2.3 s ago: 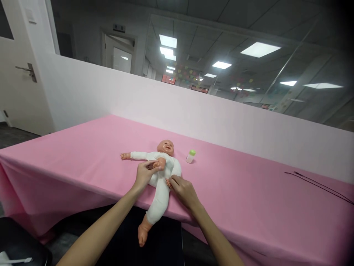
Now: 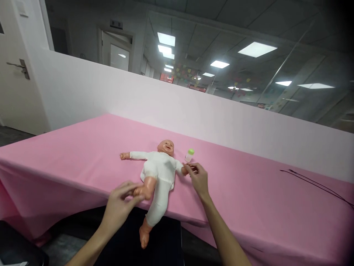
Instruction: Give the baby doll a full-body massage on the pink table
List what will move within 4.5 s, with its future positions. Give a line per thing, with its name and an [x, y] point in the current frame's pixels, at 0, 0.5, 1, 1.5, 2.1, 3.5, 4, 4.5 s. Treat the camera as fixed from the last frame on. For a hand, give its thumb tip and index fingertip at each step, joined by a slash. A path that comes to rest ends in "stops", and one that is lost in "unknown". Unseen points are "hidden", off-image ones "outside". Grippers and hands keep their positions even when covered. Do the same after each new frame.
left hand: [147, 192]/[147, 187] [149, 200]/[148, 195] [154, 185]/[154, 179] [150, 209]/[151, 202] [151, 198]/[152, 191] [137, 244]/[142, 234] [130, 171]/[131, 166] unknown
right hand: [186, 165]/[187, 167] [189, 165]/[191, 168] [184, 170]/[184, 172] [193, 168]/[195, 172] [189, 167]/[191, 170] [198, 169]/[200, 172] [161, 234]/[157, 229] [161, 227]/[152, 217]

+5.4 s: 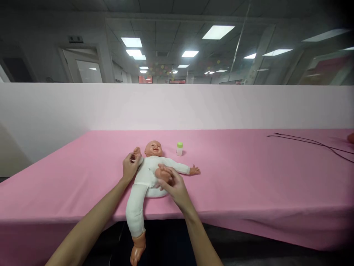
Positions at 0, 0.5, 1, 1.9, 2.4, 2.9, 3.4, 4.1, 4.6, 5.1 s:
baby doll in white outfit: [152, 174] [146, 176] [140, 175] [139, 176] [142, 176] [143, 176] [141, 177] [144, 178] [142, 176] [142, 176]
left hand: [139, 154]/[138, 157] [139, 157]/[139, 156] [122, 152]/[124, 156] [124, 152]/[125, 157] [148, 163]/[145, 163] [125, 153]/[126, 159] [130, 158]/[122, 147] [127, 159]/[127, 160] stops
right hand: [159, 181]/[160, 169] [163, 213]/[161, 197] [153, 244]/[153, 222] [175, 226]/[175, 209] [158, 188]/[161, 179] outside/[172, 253] [163, 248]/[157, 236] unknown

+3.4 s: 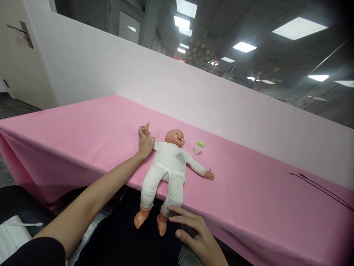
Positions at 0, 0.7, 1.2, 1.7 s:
left hand: [152, 137]/[149, 123] [148, 137]/[146, 137] stops

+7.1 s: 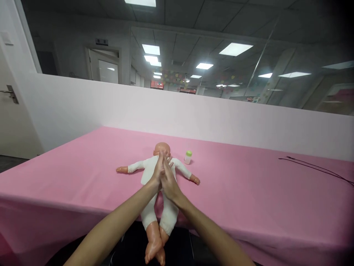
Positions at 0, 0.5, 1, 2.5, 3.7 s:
right hand: [164, 161]/[162, 150] [166, 156]/[163, 147] [165, 162]/[165, 164] [165, 177]/[164, 181] [164, 177]/[161, 181]

